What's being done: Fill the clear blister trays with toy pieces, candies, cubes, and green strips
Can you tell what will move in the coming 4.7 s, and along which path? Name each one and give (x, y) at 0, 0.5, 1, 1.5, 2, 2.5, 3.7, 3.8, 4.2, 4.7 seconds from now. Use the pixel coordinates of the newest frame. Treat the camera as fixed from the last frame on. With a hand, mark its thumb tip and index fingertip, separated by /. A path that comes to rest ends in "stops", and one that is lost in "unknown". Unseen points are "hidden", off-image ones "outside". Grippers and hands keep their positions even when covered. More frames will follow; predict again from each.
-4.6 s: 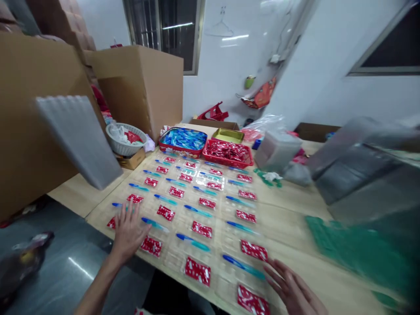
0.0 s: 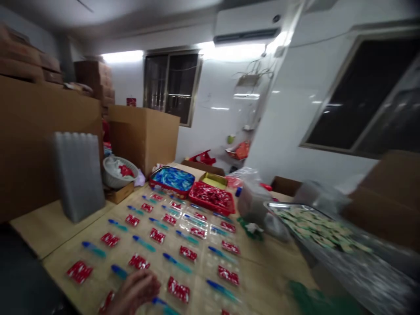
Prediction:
metal tray of cubes: hidden (207, 289) (225, 300) (193, 250) (188, 264) (183, 274) (183, 270) stops
left hand: (149, 280)/(149, 279) (158, 236)/(163, 243) (166, 281)/(176, 260) (167, 279)/(162, 253) (167, 296)/(156, 265) (168, 308)/(163, 295) (178, 272)/(182, 255) (181, 268)/(184, 251) (173, 257)/(181, 246) (175, 254)/(178, 252)

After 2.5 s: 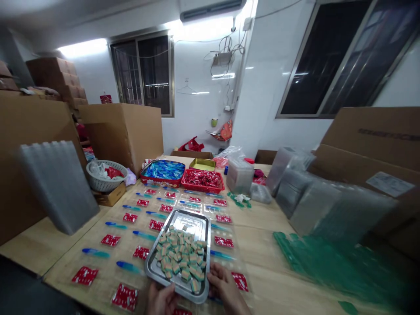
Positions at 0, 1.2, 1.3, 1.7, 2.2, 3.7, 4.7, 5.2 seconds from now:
left hand: (175, 282)/(170, 273) (181, 251)/(182, 236) (183, 247)/(184, 233) (174, 240)/(181, 229) (177, 238)/(179, 236) (180, 245)/(178, 241) (177, 244)/(175, 240) (183, 257)/(180, 249)
right hand: (202, 273)/(203, 270) (200, 251)/(191, 237) (197, 247)/(190, 234) (197, 243)/(191, 228) (187, 236)/(186, 235) (187, 244)/(190, 242) (188, 252)/(187, 250) (183, 256)/(186, 255)

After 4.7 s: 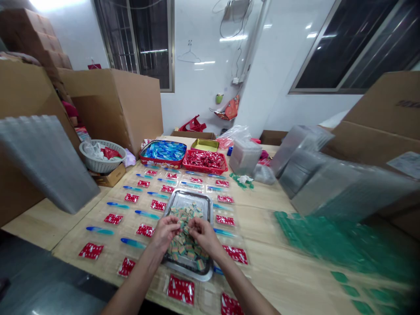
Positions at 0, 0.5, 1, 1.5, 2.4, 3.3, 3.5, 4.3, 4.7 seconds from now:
small stack of green-and-tan cubes: hidden (185, 234) (186, 262) (189, 261) (186, 256) stops
left hand: (180, 225)/(177, 221) (186, 238)/(183, 230) (181, 269)/(188, 264) (181, 268)/(190, 264) (179, 261)/(186, 257) (178, 258)/(186, 257) stops
right hand: (191, 232)/(190, 230) (186, 236)/(189, 235) (194, 271)/(186, 265) (196, 269)/(190, 266) (192, 265)/(186, 258) (193, 265)/(187, 261) (194, 264)/(186, 261) (195, 266)/(185, 260) (192, 264)/(182, 259)

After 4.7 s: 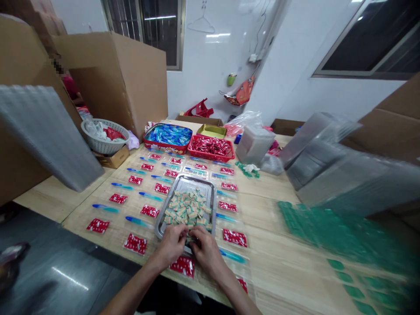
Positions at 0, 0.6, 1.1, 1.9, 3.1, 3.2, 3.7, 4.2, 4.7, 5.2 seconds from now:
small stack of green-and-tan cubes: (189, 235) (188, 235) (189, 236) (205, 249) (207, 276) (207, 276) (206, 272) stops
left hand: (182, 237)/(190, 237) (181, 240)/(191, 232) (182, 237)/(191, 234) (181, 235)/(185, 233) (201, 297)/(202, 297) (201, 297)/(202, 296) (192, 240)/(197, 242) (183, 238)/(190, 241) (185, 241)/(188, 242) (181, 243)/(189, 237)
right hand: (194, 243)/(185, 238) (195, 244)/(186, 240) (196, 244)/(188, 243) (206, 254)/(208, 249) (215, 271)/(207, 276) (215, 272)/(206, 276) (209, 236)/(205, 236) (209, 241)/(202, 239) (200, 239)/(193, 237) (196, 247)/(188, 242)

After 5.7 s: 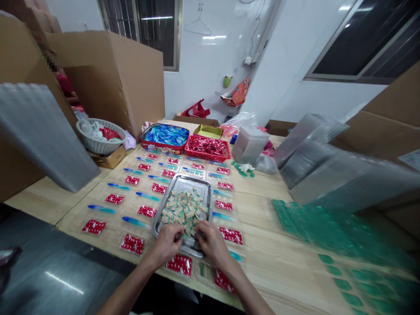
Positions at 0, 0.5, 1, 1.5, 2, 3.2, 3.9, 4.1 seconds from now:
small stack of green-and-tan cubes: (180, 236) (184, 238) (184, 237) (186, 238) (186, 239) (205, 234) (203, 233) (172, 246)
left hand: (179, 240)/(184, 240) (181, 245)/(187, 243) (179, 245)/(188, 236) (183, 245)/(191, 230) (182, 244)/(190, 233) (190, 246)/(193, 240) (163, 225)/(165, 228) (143, 234)/(146, 238)
right hand: (200, 235)/(194, 233) (196, 236)/(191, 239) (195, 235)/(189, 238) (197, 234)/(191, 237) (195, 247)/(187, 239) (210, 235)/(209, 234) (204, 232)/(207, 231) (174, 245)/(175, 245)

